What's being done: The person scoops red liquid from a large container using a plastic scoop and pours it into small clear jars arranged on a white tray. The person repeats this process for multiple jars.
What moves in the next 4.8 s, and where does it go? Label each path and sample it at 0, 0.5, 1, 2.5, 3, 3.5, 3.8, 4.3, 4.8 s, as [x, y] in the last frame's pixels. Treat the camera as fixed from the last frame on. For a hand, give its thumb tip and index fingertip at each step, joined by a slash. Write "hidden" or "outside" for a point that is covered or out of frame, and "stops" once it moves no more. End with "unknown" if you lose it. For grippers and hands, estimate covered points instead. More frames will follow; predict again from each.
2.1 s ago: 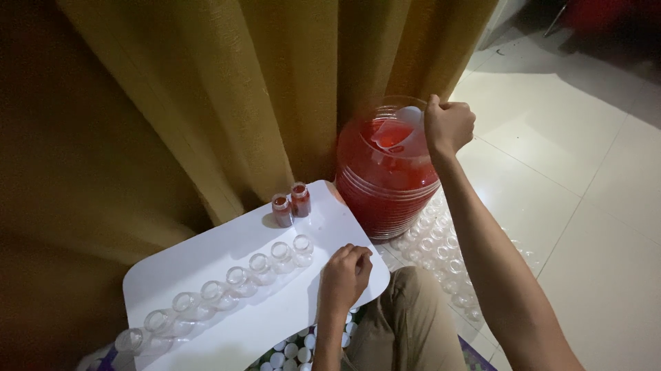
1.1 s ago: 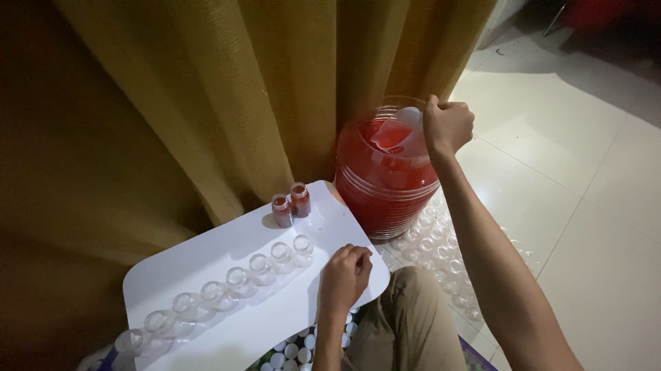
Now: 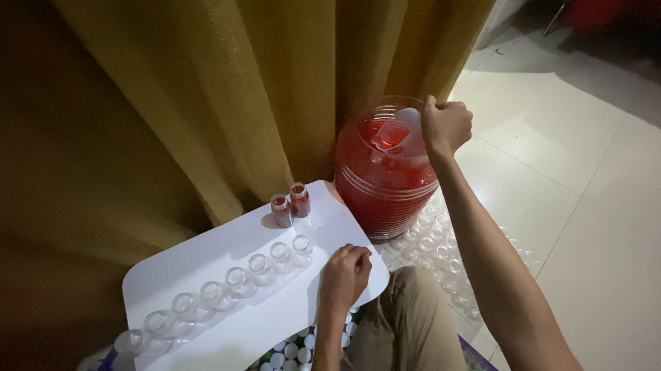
right hand: [434, 101]/[431, 122] [433, 101]/[432, 122] [432, 101]/[429, 125] [430, 102]/[426, 124] [429, 104]/[428, 127] [428, 102]/[425, 127] [428, 104]/[426, 128] [427, 102]/[425, 124] [421, 105]/[419, 126]

